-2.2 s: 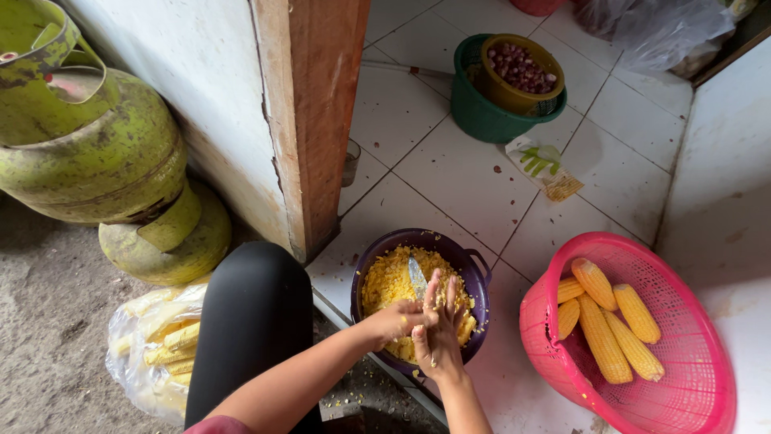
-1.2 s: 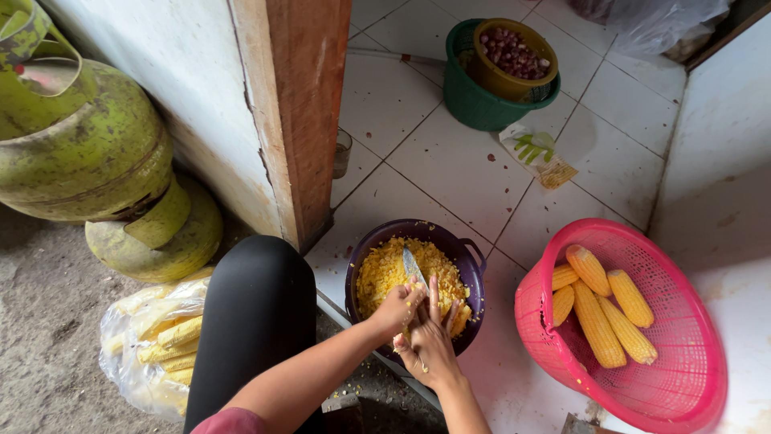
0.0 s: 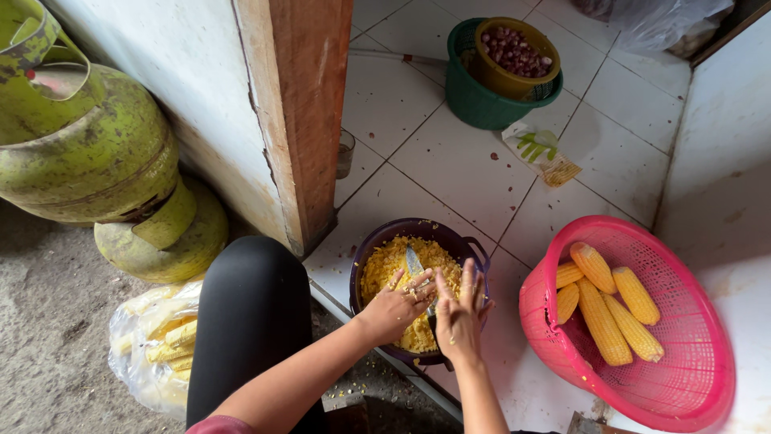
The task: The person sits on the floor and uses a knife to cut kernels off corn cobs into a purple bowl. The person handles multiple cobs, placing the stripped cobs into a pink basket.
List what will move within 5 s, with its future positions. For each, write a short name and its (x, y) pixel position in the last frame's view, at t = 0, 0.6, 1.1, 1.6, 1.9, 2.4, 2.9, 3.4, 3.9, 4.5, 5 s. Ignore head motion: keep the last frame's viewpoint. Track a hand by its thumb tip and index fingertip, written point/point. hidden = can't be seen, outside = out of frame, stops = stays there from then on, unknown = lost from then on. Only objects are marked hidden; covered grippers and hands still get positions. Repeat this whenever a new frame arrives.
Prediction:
kitchen knife: (420, 280) (430, 298) (467, 307) (473, 352) (468, 360) (484, 394) (554, 391) (553, 348) (501, 326) (526, 346) (459, 328)
yellow corn cob: (593, 266) (593, 266) (593, 266) (593, 266) (593, 266) (593, 266) (593, 266) (593, 266) (438, 285) (437, 284) (383, 298)
left hand: (402, 317)/(427, 306) (402, 283)/(410, 268) (416, 291)/(428, 278) (439, 360)/(442, 337) (420, 360)/(429, 351) (415, 328)/(430, 329) (412, 319)/(426, 309) (444, 299)/(446, 293) (428, 277)/(432, 263) (429, 298)/(426, 290) (369, 280)/(393, 299)
right hand: (439, 302)/(432, 273) (446, 341)/(450, 303) (466, 333)/(466, 332) (473, 379)/(467, 377) (470, 382)/(467, 375) (491, 418)/(488, 410) (537, 401)/(539, 399) (522, 358)/(525, 350) (472, 345)/(476, 346) (523, 344)/(498, 341) (467, 327)/(440, 318)

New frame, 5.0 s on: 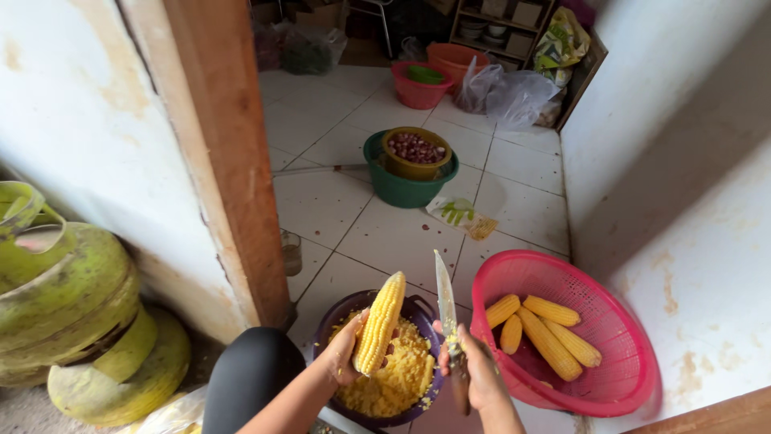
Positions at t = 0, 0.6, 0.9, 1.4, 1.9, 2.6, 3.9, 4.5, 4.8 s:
kitchen knife: (449, 323) (398, 322) (396, 320) (392, 304) (400, 301) (415, 298) (408, 298) (420, 302) (393, 311)
yellow corn cob: (381, 323) (395, 278) (393, 277) (389, 288) (398, 304) (404, 320) (402, 313) (403, 306) (390, 287)
left hand: (364, 311)/(390, 322) (380, 262)/(404, 276) (380, 265)/(395, 275) (380, 280)/(389, 285) (388, 290)/(386, 300) (401, 308)/(391, 315) (396, 295)/(391, 303) (400, 297)/(394, 301) (382, 277)/(391, 289)
right hand: (460, 325)/(435, 326) (411, 341)/(409, 311) (406, 339)/(403, 310) (403, 328)/(402, 304) (412, 324)/(410, 314) (420, 305)/(415, 310) (416, 321)/(418, 305) (425, 311)/(417, 309) (403, 329)/(403, 317)

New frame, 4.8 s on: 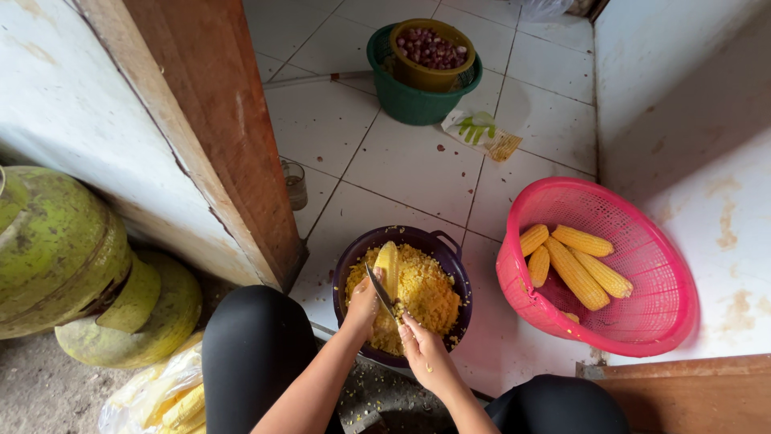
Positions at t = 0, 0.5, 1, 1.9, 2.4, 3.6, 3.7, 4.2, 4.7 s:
kitchen knife: (389, 306) (397, 291) (411, 286) (387, 300) (395, 288) (384, 306) (387, 297) (397, 289) (426, 280)
yellow corn cob: (385, 282) (395, 304) (399, 322) (386, 290) (390, 319) (384, 290) (389, 295) (393, 320) (400, 298)
left hand: (377, 269)/(388, 280) (385, 288)/(383, 299) (397, 301)/(388, 307) (377, 270)/(386, 272) (386, 286)/(387, 298) (374, 272)/(387, 273) (380, 277)/(387, 282) (388, 287)/(390, 300) (404, 296)/(386, 285)
right hand: (400, 326)/(399, 311) (406, 314)/(410, 306) (418, 303)/(420, 299) (402, 329)/(402, 322) (407, 315)/(408, 315) (398, 331)/(401, 309) (399, 327)/(403, 306) (409, 316)/(407, 321) (429, 308)/(430, 290)

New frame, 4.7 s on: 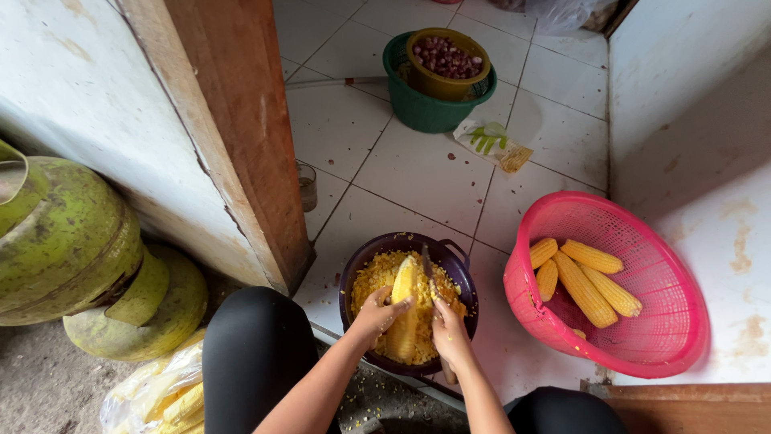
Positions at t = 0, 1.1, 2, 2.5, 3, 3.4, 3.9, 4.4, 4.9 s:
kitchen knife: (431, 286) (392, 315) (421, 292) (410, 329) (376, 327) (379, 318) (383, 307) (406, 323) (383, 305)
yellow corn cob: (405, 303) (392, 303) (399, 331) (387, 312) (371, 300) (372, 304) (373, 317) (380, 319) (373, 312)
left hand: (409, 300)/(391, 289) (384, 278)/(392, 285) (397, 305)/(404, 329) (390, 291)/(399, 308) (368, 279)/(377, 287) (370, 281)/(382, 295) (369, 294)/(376, 312) (378, 297)/(382, 312) (370, 292)/(371, 298)
right hand: (434, 313)/(435, 296) (407, 346)/(405, 336) (425, 318)/(420, 311) (413, 337)/(403, 346) (390, 360)/(389, 358) (391, 348)/(391, 348) (392, 333)/(394, 328) (408, 326)/(401, 323) (391, 333)/(394, 328)

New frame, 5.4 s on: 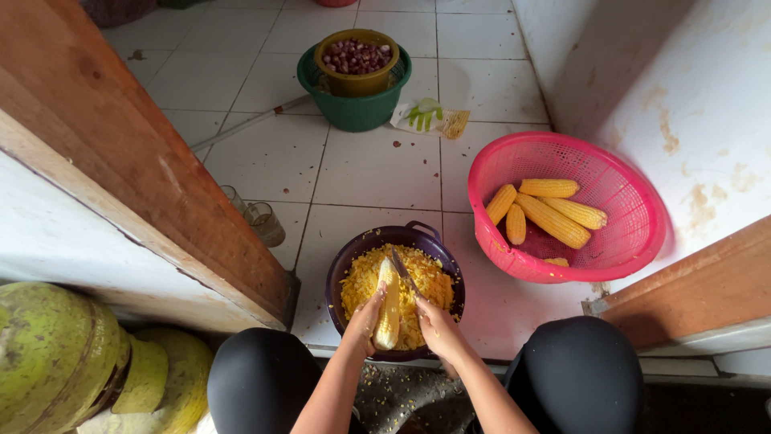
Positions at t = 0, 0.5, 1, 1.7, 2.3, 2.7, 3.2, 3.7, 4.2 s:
kitchen knife: (411, 286) (383, 321) (379, 310) (384, 298) (416, 302) (411, 303) (431, 280) (423, 270) (393, 290)
yellow corn cob: (388, 304) (377, 297) (381, 301) (389, 314) (387, 302) (383, 280) (393, 291) (391, 310) (387, 314)
left hand: (381, 286)/(388, 298) (361, 280)/(379, 287) (369, 292)/(374, 295) (376, 302)/(385, 310) (384, 289)/(372, 299) (392, 283)/(382, 276) (351, 275)/(397, 274) (384, 296)/(395, 295) (385, 290)/(390, 295)
right hand: (420, 314)/(416, 294) (401, 343)/(398, 333) (400, 334)/(402, 327) (407, 326)/(405, 319) (417, 302)/(417, 306) (408, 316)/(408, 308) (415, 298)/(423, 285) (418, 288)/(425, 284) (410, 320)/(410, 319)

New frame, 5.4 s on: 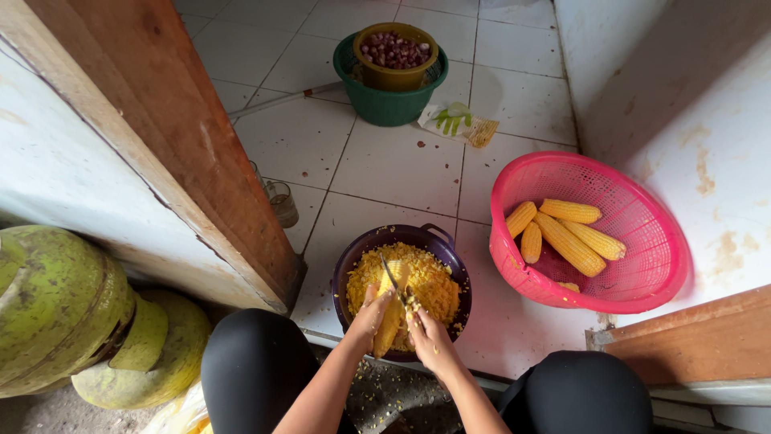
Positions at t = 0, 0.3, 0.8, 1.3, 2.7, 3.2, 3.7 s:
kitchen knife: (398, 289) (400, 291) (418, 288) (411, 302) (403, 295) stops
yellow corn cob: (389, 310) (392, 317) (402, 332) (393, 302) (397, 319) stops
left hand: (390, 290)/(388, 286) (391, 293)/(386, 293) (408, 311)/(396, 308) (388, 284)/(391, 286) (391, 297)/(391, 308) stops
right hand: (408, 316)/(408, 325) (414, 320)/(414, 312) (425, 304)/(425, 306) (411, 316)/(410, 326) (414, 317)/(413, 317) (420, 318)/(420, 315) (420, 320)/(421, 318)

